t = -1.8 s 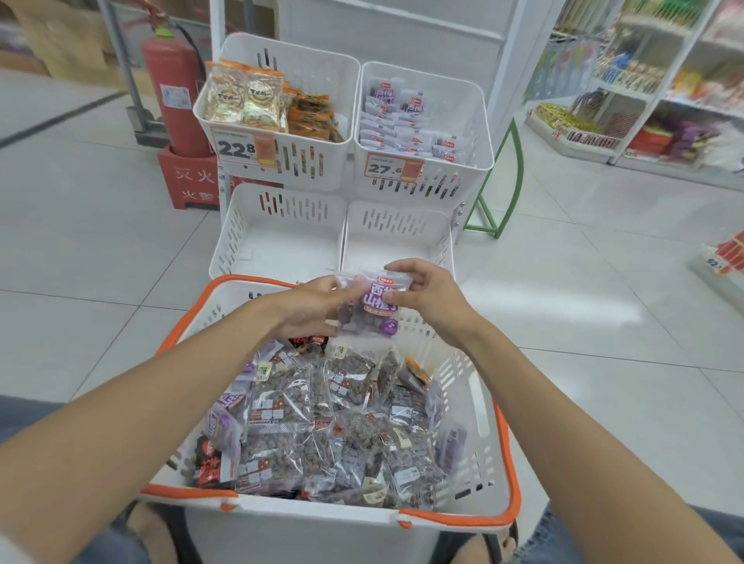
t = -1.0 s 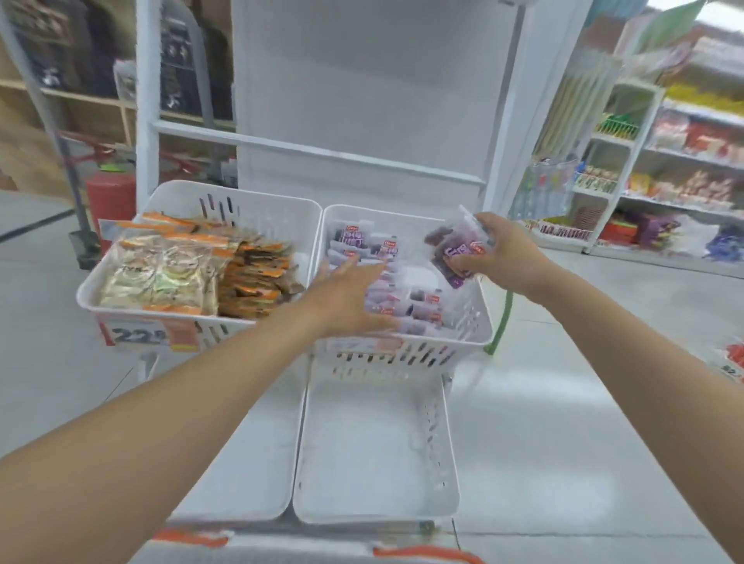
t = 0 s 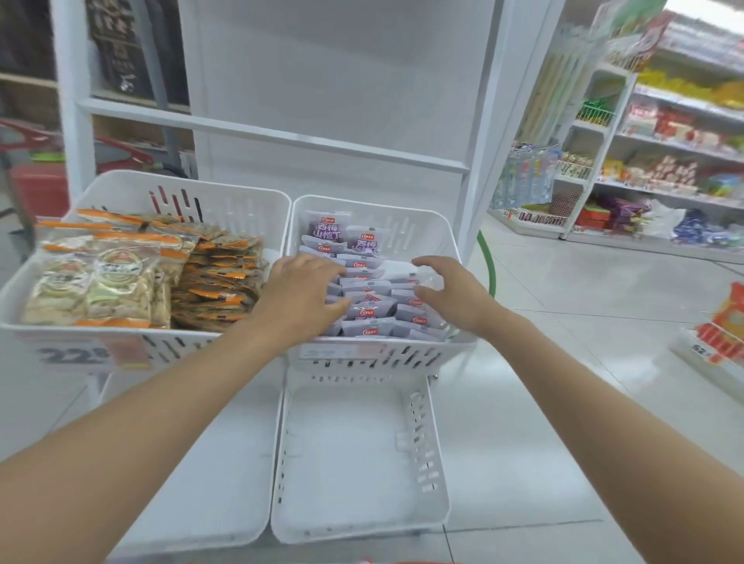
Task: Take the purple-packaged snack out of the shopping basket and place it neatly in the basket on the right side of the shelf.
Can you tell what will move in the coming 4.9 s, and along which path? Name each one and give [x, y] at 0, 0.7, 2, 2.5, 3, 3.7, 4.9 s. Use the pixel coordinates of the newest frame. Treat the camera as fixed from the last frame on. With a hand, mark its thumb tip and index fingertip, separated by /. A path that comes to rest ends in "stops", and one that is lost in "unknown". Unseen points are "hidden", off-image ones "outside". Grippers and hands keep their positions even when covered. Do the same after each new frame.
small bunch of purple snack packets: outside outside outside outside outside [444, 283] [397, 261]
left hand: [354, 297]/[349, 270] outside outside outside outside [371, 312]/[347, 265] [344, 286]/[340, 262]
right hand: [417, 285]/[413, 260] outside outside outside outside [428, 276]/[443, 257] [391, 260]/[396, 262]

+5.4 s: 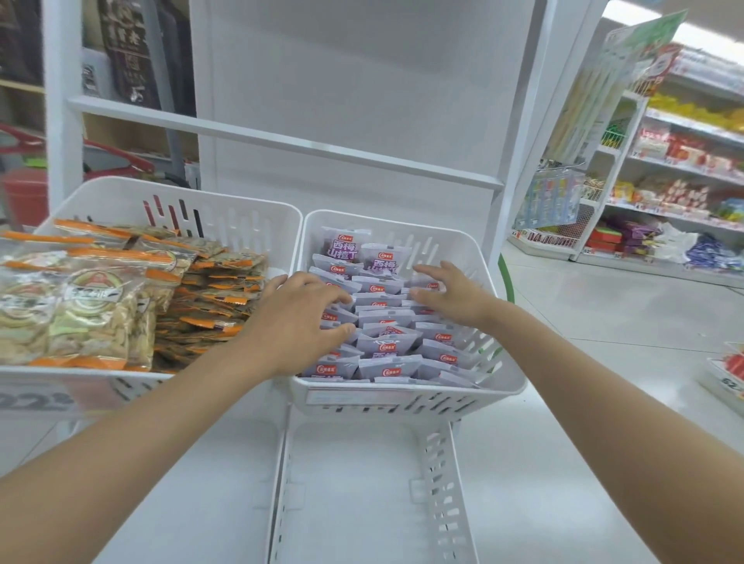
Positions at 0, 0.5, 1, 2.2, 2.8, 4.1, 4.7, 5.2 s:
purple snack packet: outside outside outside outside outside outside [357, 250] [361, 255]
purple snack packet: hidden hidden hidden outside outside outside [360, 247] [367, 253]
purple snack packet: hidden hidden hidden outside outside outside [454, 231] [424, 272]
left hand: [356, 317]/[354, 290] outside outside outside outside outside/[225, 545] [375, 266]/[356, 249] [384, 275]/[360, 243]
right hand: [409, 292]/[412, 267] outside/[299, 538] outside outside outside outside [465, 239]/[460, 220] [404, 246]/[401, 233]

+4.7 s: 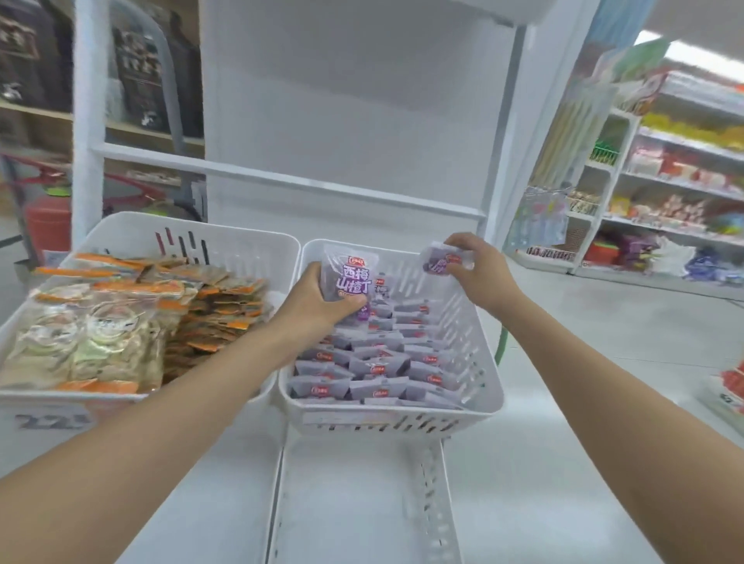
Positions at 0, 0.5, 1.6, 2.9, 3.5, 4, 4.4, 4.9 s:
purple snack packet: [349, 281] [353, 286] [325, 314] [330, 299] stops
purple snack packet: [352, 278] [358, 284] [378, 311] stops
purple snack packet: [442, 259] [412, 300] hidden hidden hidden hidden hidden hidden
purple snack packet: hidden hidden hidden outside outside outside outside [326, 332]
purple snack packet: outside outside outside outside outside outside outside [379, 345]
left hand: [366, 295]/[349, 278] [373, 304]/[352, 274] [335, 332]/[332, 275] outside outside outside [220, 560]/[226, 541] [321, 337]/[314, 279]
right hand: [452, 267]/[448, 249] [393, 277]/[391, 263] [385, 328]/[384, 301] outside outside outside outside/[250, 543] [363, 338]/[388, 333]

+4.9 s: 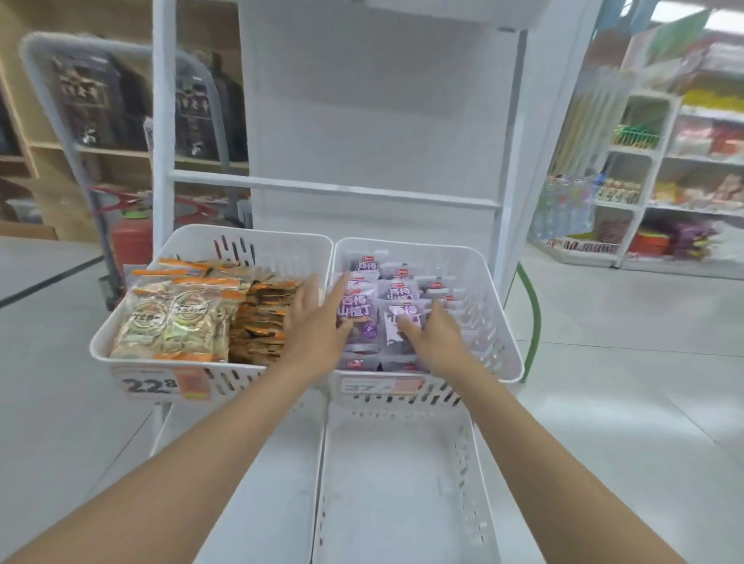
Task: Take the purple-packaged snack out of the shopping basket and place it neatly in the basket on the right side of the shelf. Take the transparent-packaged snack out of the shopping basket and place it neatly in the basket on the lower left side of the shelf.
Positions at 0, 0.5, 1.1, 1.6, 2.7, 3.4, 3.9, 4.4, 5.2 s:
purple snack packet: [358, 315] [358, 318] [356, 321] [359, 318] [360, 332] [354, 334] stops
purple snack packet: [405, 324] [402, 323] [407, 330] [406, 336] [417, 348] stops
left hand: [353, 319]/[345, 270] [368, 345]/[358, 282] [362, 318]/[368, 278] [366, 344]/[363, 280] [381, 325]/[365, 279] [359, 284]/[366, 265] [362, 285]/[360, 263] [298, 516]/[297, 496] outside
right hand: [389, 318]/[414, 317] [395, 336]/[407, 294] [405, 324]/[419, 300] [388, 338]/[414, 300] [413, 310]/[418, 299] [400, 326]/[421, 310] [395, 324]/[424, 286] [330, 507]/[329, 483] outside

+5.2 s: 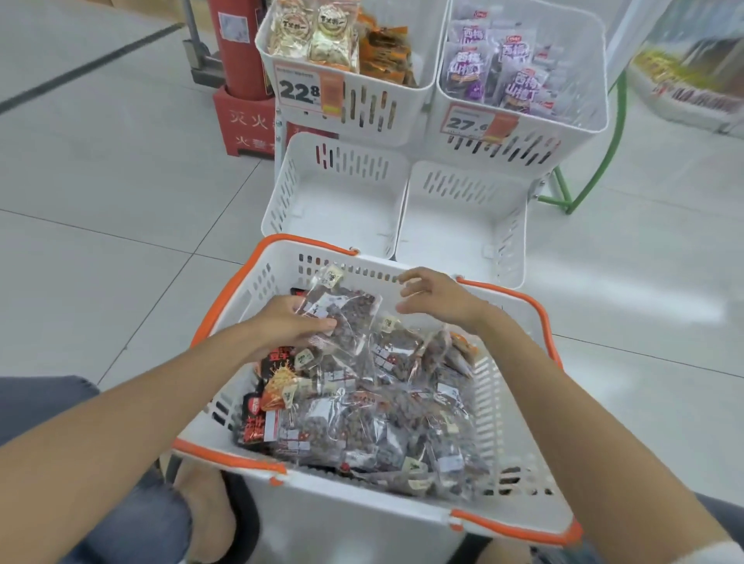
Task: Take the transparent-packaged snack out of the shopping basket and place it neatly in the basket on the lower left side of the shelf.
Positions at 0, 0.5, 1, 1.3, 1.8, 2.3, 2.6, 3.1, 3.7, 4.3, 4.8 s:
clear packet of dark snacks: [338, 309] [316, 312] [360, 298] [354, 294] [349, 186] [296, 237] [293, 233] [303, 234] stops
clear packet of dark snacks: [432, 352] [441, 322] [374, 298] [359, 293] [355, 184] [299, 238] [297, 234] [305, 233] stops
orange-edged yellow snack packet: [463, 347] [463, 347] [463, 347] [463, 347] [463, 347] [463, 347] [463, 347] [463, 347] [420, 319] [378, 319] [376, 226]
purple snack packet: hidden hidden hidden hidden hidden hidden hidden hidden hidden [422, 303] [410, 244]
left hand: [340, 329]/[322, 311] [319, 318]/[287, 302] [368, 317]/[332, 290] [355, 311]/[346, 282] [300, 188]/[294, 184] [277, 236]/[267, 219] [275, 225]/[259, 211] [375, 274]/[370, 264] [413, 331]/[403, 316] [373, 305]/[377, 307] [398, 247]/[385, 229]
right hand: [395, 307]/[398, 287] [453, 304]/[442, 301] [382, 299]/[388, 277] [362, 304]/[373, 261] [355, 194]/[365, 181] [296, 242]/[296, 236] [305, 232]/[306, 223] [460, 313]/[463, 321] [438, 299]/[433, 316] [424, 294]/[417, 285] [414, 252]/[437, 212]

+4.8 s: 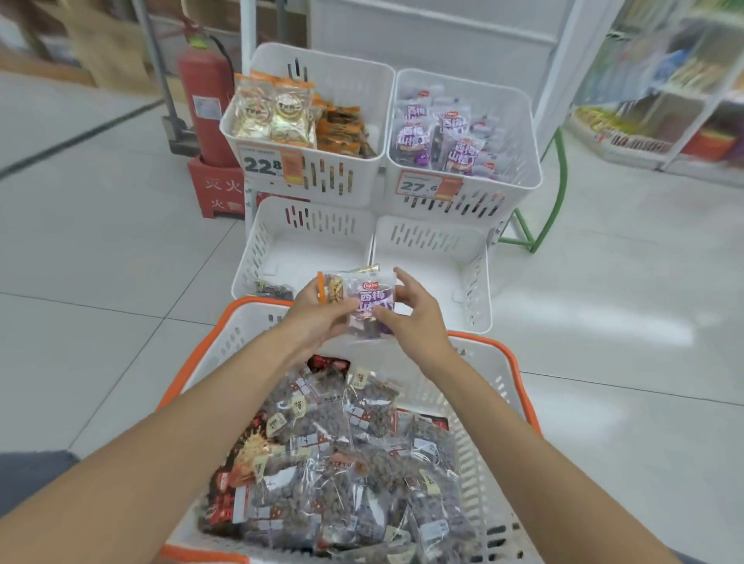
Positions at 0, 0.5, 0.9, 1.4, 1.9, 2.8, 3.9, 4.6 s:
orange-edged yellow snack packet: [339, 286] [391, 157] [377, 148] [357, 139] [338, 109] [318, 85] [293, 121] [293, 121]
purple snack packet: [371, 302] [470, 167] [414, 144] stops
clear packet of dark snacks: [283, 385] [283, 385] [283, 385] [283, 385] [283, 385] [283, 385] [283, 385] [316, 387]
left hand: [361, 306]/[349, 288] [396, 171]/[383, 151] [378, 150]/[370, 152] [356, 135]/[354, 138] [288, 148]/[278, 125] [281, 148]/[252, 108] [305, 314]/[296, 294] [318, 393]/[297, 367]
right hand: [375, 310]/[395, 270] [473, 177]/[483, 168] [425, 147]/[421, 117] [401, 106]/[414, 58] [343, 107]/[345, 76] [325, 92]/[328, 49] [319, 316]/[318, 290] [338, 363]/[341, 353]

